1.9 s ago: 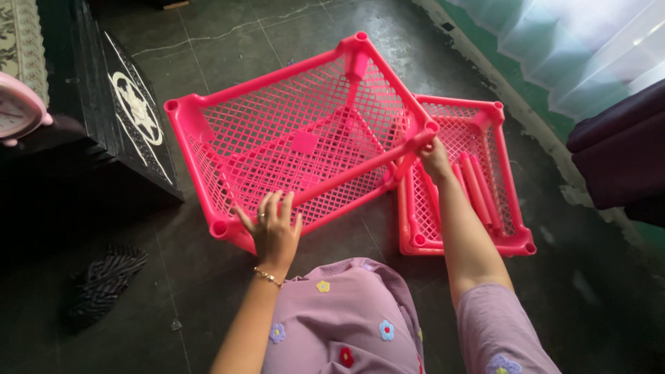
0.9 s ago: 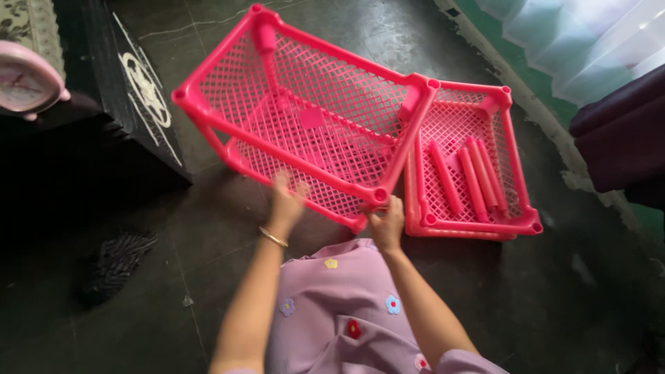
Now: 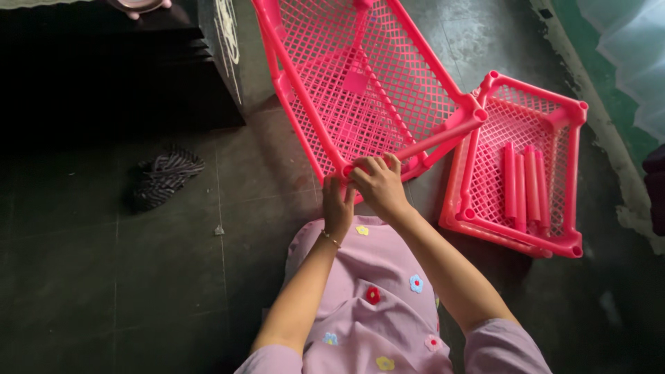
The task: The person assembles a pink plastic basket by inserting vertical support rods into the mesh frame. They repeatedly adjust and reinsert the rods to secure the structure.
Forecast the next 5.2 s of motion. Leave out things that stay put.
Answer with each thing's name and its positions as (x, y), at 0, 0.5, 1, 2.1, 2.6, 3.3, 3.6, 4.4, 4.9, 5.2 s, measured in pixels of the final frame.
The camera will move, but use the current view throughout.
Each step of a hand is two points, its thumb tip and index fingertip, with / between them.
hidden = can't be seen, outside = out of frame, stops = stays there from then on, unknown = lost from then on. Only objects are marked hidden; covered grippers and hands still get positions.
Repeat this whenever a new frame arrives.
pink two-tier mesh basket rack: (359, 83) (360, 82) (361, 82) (378, 87) (378, 88) (382, 86) (372, 87) (398, 100) (414, 78) (414, 78)
left hand: (353, 182)/(344, 172) (356, 185)/(343, 171) (350, 175)/(341, 167) (419, 187)/(405, 171) (414, 189)/(405, 175) (418, 188)/(407, 176) (302, 149)/(293, 150) (307, 153)/(310, 171) (325, 190)/(314, 180) (391, 233)/(389, 217)
right hand: (351, 183)/(350, 173) (350, 187)/(351, 178) (428, 129)/(433, 115) (412, 183)/(410, 163) (414, 183)/(410, 164) (413, 187)/(411, 169) (411, 191)/(424, 161) (474, 179)/(458, 174) (495, 182)/(485, 178) (517, 195)/(525, 192)

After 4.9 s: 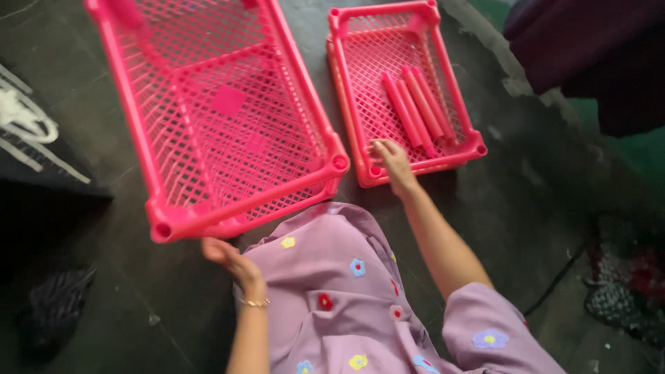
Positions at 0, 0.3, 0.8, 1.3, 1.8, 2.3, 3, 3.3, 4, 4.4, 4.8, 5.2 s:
pink two-tier mesh basket rack: (226, 109) (226, 109) (226, 109) (224, 115) (222, 130) stops
pink plastic support rod: (401, 111) (401, 111) (391, 110) (431, 99) (353, 125) (341, 118) (335, 115) (338, 110) (340, 112) (337, 112) (345, 118) (338, 114)
left hand: (223, 245)/(210, 237) (314, 244)/(304, 230) (321, 230)/(315, 215) (328, 189)/(321, 182) (341, 182)/(328, 163) (341, 176)/(328, 161) stops
right hand: (379, 144)/(371, 143) (411, 137)/(417, 131) (398, 143)/(408, 133) (448, 77)/(453, 67) (359, 116)/(364, 80) (336, 150)/(336, 121) (333, 157)/(322, 125) (334, 159)/(324, 116) (334, 162)/(326, 118) (336, 160)/(326, 133) stops

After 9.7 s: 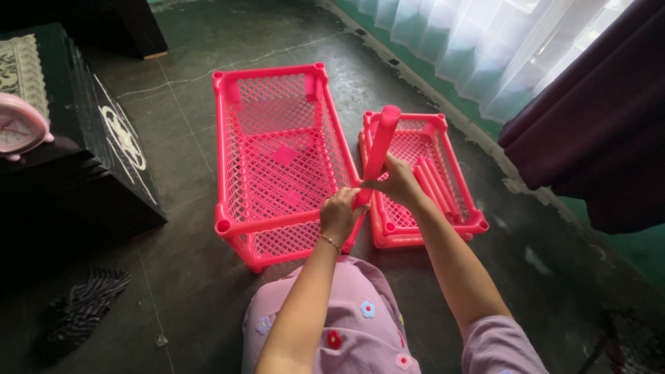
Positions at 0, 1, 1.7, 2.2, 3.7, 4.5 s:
pink two-tier mesh basket rack: (284, 157) (283, 158) (286, 156) (294, 144) (287, 147) (276, 160)
pink plastic support rod: (427, 185) (427, 185) (427, 185) (427, 185) (440, 143) (285, 134)
left hand: (368, 206)/(358, 191) (368, 207)/(358, 192) (368, 206)/(357, 192) (364, 214)/(350, 193) (316, 226)/(312, 212) (243, 236)/(220, 213)
right hand: (364, 184)/(370, 165) (363, 190)/(365, 172) (364, 197)/(365, 179) (425, 205)/(424, 201) (435, 180)/(433, 174) (258, 211)/(250, 186)

